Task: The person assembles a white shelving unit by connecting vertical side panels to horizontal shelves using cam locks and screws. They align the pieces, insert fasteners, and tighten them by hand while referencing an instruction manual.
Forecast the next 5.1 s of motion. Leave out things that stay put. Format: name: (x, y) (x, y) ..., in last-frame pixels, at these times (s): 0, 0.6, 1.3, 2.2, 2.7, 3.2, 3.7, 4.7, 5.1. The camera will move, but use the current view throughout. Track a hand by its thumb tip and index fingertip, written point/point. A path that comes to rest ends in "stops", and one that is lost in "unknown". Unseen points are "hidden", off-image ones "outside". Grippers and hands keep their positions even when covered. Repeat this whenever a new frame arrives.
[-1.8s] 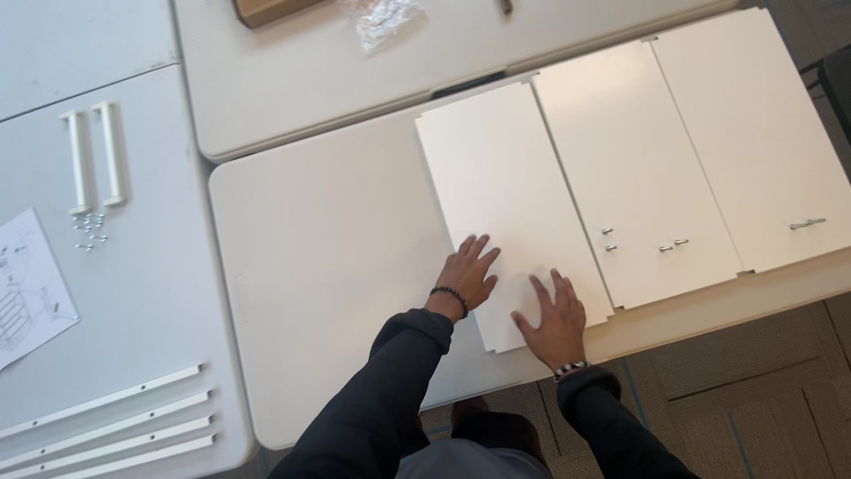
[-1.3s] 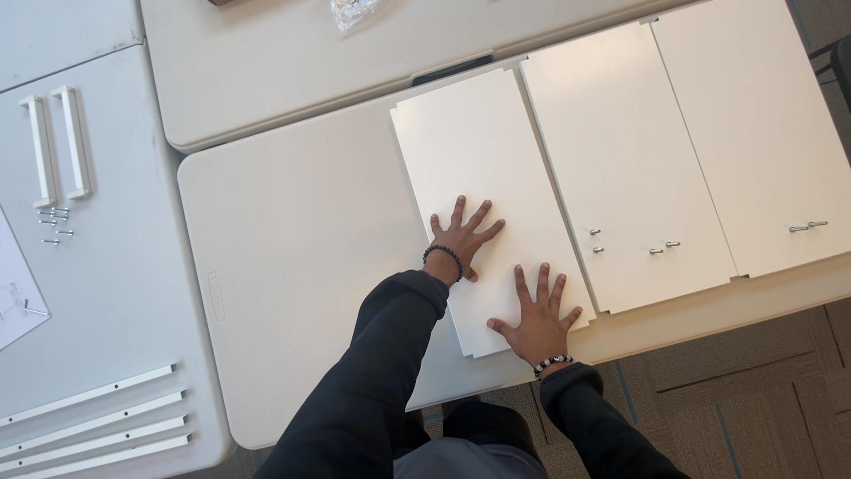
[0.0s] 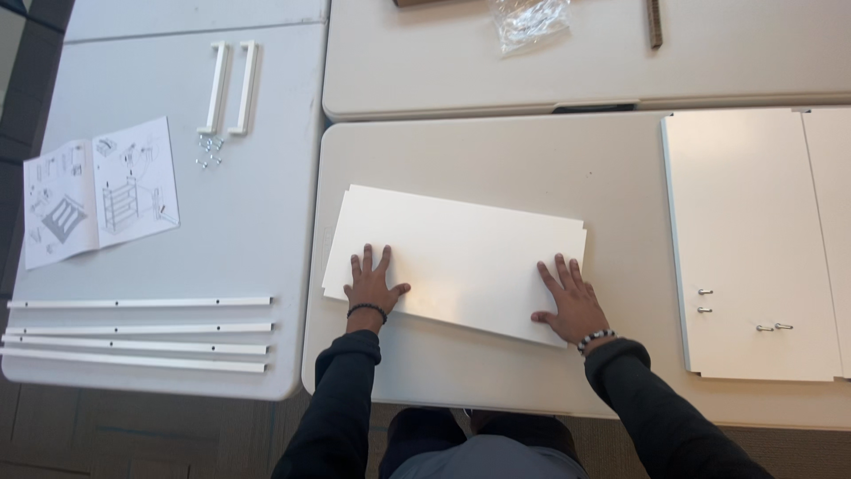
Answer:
white square rod with holes: (140, 302) (140, 302) (140, 302) (76, 300) (217, 260) (520, 178) (607, 184) (576, 184) (576, 184)
left hand: (410, 287)/(390, 251) (393, 288)/(379, 264) (227, 307)/(234, 304) (200, 300)/(202, 293) (324, 278)/(323, 272) (542, 265)/(552, 251) (589, 286)/(602, 270) (394, 300)/(401, 295) (227, 337)/(235, 330)
right hand: (529, 317)/(538, 269) (511, 289)/(508, 244) (282, 295)/(280, 285) (226, 302)/(224, 289) (351, 286)/(360, 282) (578, 308)/(572, 308) (612, 315)/(612, 312) (418, 299)/(416, 295) (256, 335)/(261, 334)

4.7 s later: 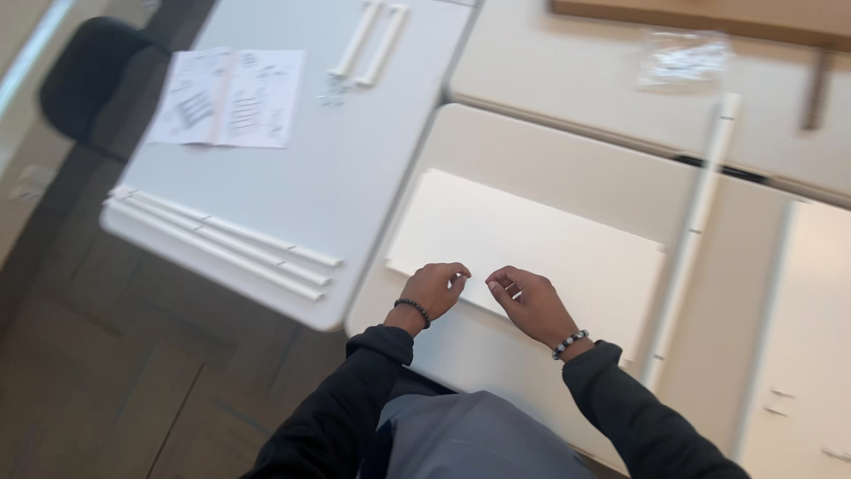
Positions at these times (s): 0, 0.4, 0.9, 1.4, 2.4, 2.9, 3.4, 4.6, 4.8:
white shelf panel: (529, 263) (529, 263) (529, 263) (529, 263) (529, 263) (529, 263) (528, 257) (546, 256) (546, 256)
white square rod with holes: (223, 226) (223, 226) (235, 220) (314, 189) (345, 144) (412, 163) (427, 168) (441, 166) (441, 166)
left hand: (463, 280)/(470, 278) (299, 260)/(307, 256) (254, 235)/(260, 227) (219, 194)/(221, 195) (309, 162)/(309, 144) (391, 215)/(395, 190) (399, 215)/(405, 193) (509, 270)/(516, 268) (572, 278)/(576, 275)
right hand: (494, 285)/(491, 281) (333, 265)/(335, 267) (292, 241)/(291, 230) (394, 174)/(371, 166) (370, 223)/(389, 223) (360, 242)/(382, 236) (379, 251)/(420, 215) (545, 278)/(548, 274) (600, 335)/(605, 319)

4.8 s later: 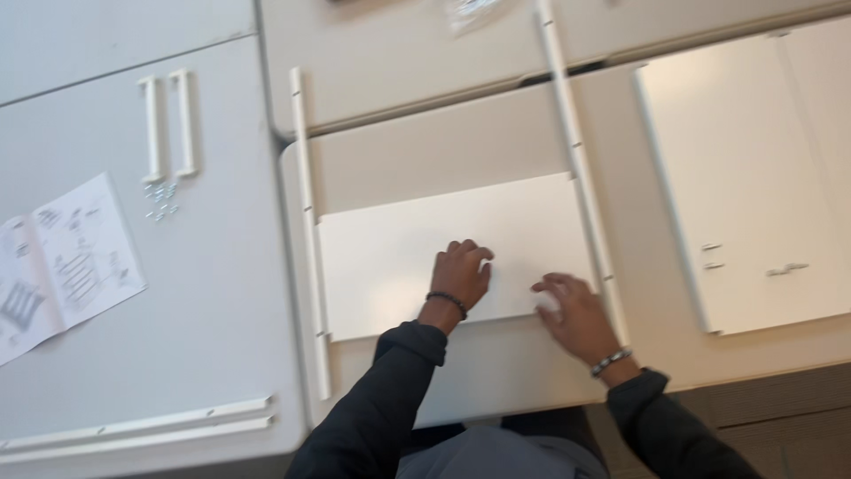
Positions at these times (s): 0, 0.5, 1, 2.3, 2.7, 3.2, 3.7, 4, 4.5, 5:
white shelf panel: (455, 257) (454, 265) (469, 288) (469, 297) (464, 295) (462, 275) (451, 251) (453, 289) (460, 332) (466, 357)
white square rod with holes: (578, 150) (578, 150) (578, 150) (578, 150) (578, 150) (578, 150) (578, 150) (579, 185) (605, 213) (623, 193)
left hand: (488, 268)/(491, 262) (519, 216)/(507, 189) (525, 230)/(520, 212) (528, 362)/(542, 290) (513, 361)/(552, 310) (548, 321)/(589, 307) (510, 271)/(532, 259) (516, 290)/(544, 278) (532, 333)/(562, 321) (512, 377)/(552, 335)
right hand: (539, 309)/(536, 291) (564, 316)/(547, 283) (548, 259)/(538, 255) (530, 242)/(527, 227) (527, 236)/(523, 222) (531, 222)/(524, 217) (642, 283)/(637, 259) (609, 335)/(617, 311) (620, 336)/(643, 313) (604, 341)/(620, 324)

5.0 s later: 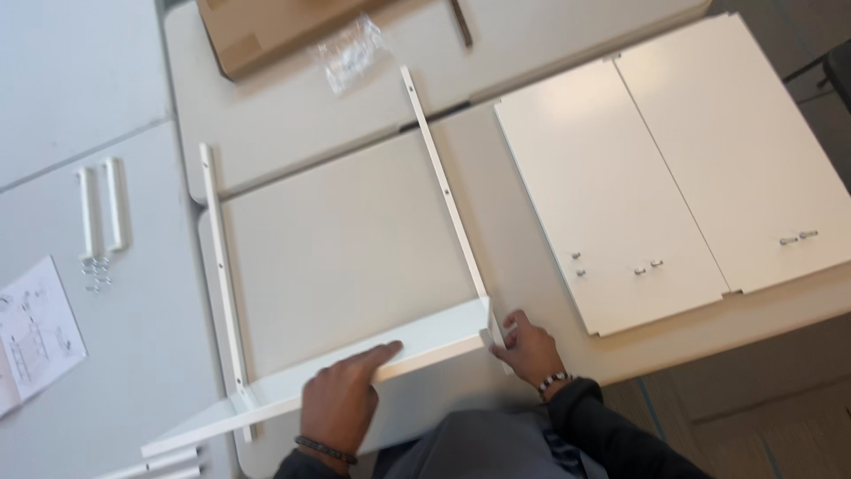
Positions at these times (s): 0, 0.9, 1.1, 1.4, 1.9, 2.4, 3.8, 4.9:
white shelf panel: (332, 375) (341, 362) (339, 359) (338, 365) (345, 373) (340, 369) (330, 377) (338, 374)
white square rod with holes: (452, 209) (463, 193) (462, 194) (461, 197) (458, 202) (462, 204) (457, 209) (457, 209)
small silver screw: (580, 273) (580, 273) (580, 273) (580, 273) (580, 273) (580, 273) (522, 312) hidden
left hand: (356, 389)/(398, 346) (360, 379)/(402, 342) (364, 368)/(406, 331) (371, 367)/(411, 335) (404, 369)/(439, 337) (474, 341)/(482, 342) (479, 337)/(483, 332) (476, 333)/(488, 322)
right hand: (492, 344)/(506, 326) (502, 342)/(505, 324) (504, 340)/(503, 314) (503, 341)/(503, 314) (503, 349)/(503, 316) (502, 347)/(503, 315) (522, 310)/(523, 307) (504, 308)/(508, 316)

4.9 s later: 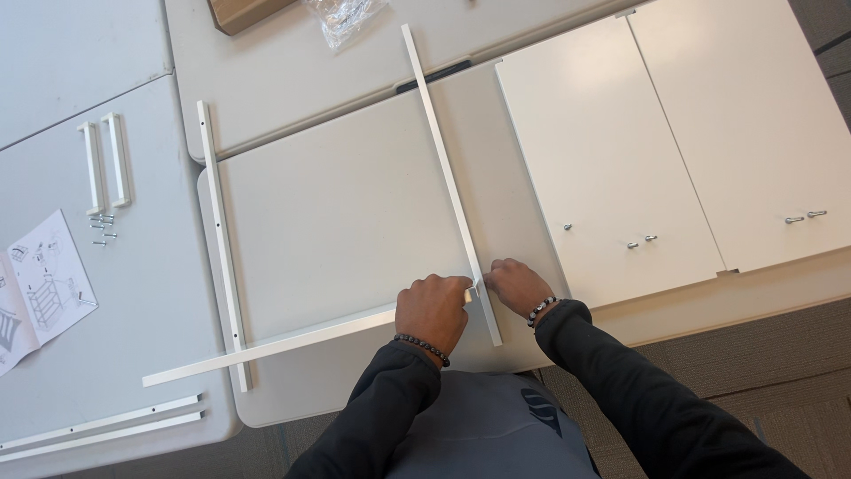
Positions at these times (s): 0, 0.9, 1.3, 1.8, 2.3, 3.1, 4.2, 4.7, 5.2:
right hand: (489, 281)/(494, 290) (487, 278)/(488, 274) (484, 275)/(489, 276) (490, 280)/(487, 277) (483, 277)/(486, 266) (483, 276)/(486, 272) stops

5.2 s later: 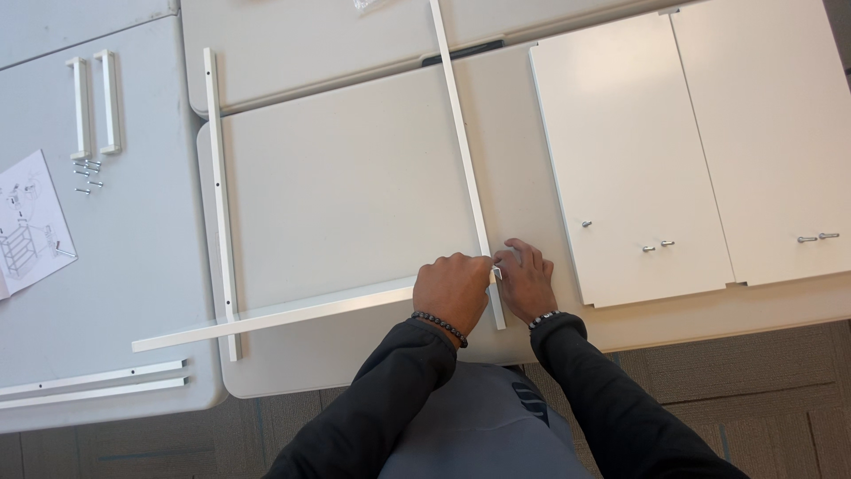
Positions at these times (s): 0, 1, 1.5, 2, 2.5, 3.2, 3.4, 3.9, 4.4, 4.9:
white shelf panel: (316, 306) (316, 307) (314, 312) (312, 313) (304, 319) (299, 322) (303, 318) (298, 319) (299, 314) (309, 311)
white square rod with holes: (465, 157) (465, 157) (465, 157) (465, 157) (462, 170) (453, 171) stops
left hand: (472, 284)/(479, 282) (472, 283)/(476, 288) (475, 288)/(477, 291) (472, 288)/(479, 279) (460, 299)/(467, 296) (459, 298)/(472, 289) (461, 295)/(472, 287) (457, 292)/(469, 283) (460, 290)/(475, 279) (473, 288)/(479, 282)
right hand: (499, 267)/(497, 265) (504, 272)/(498, 262) (510, 278)/(500, 267) (505, 276)/(496, 265) (502, 258)/(501, 286) (496, 267)/(501, 285) (500, 261)/(495, 276) (496, 259)/(495, 275) (498, 257)/(491, 274) (518, 254)/(516, 286)

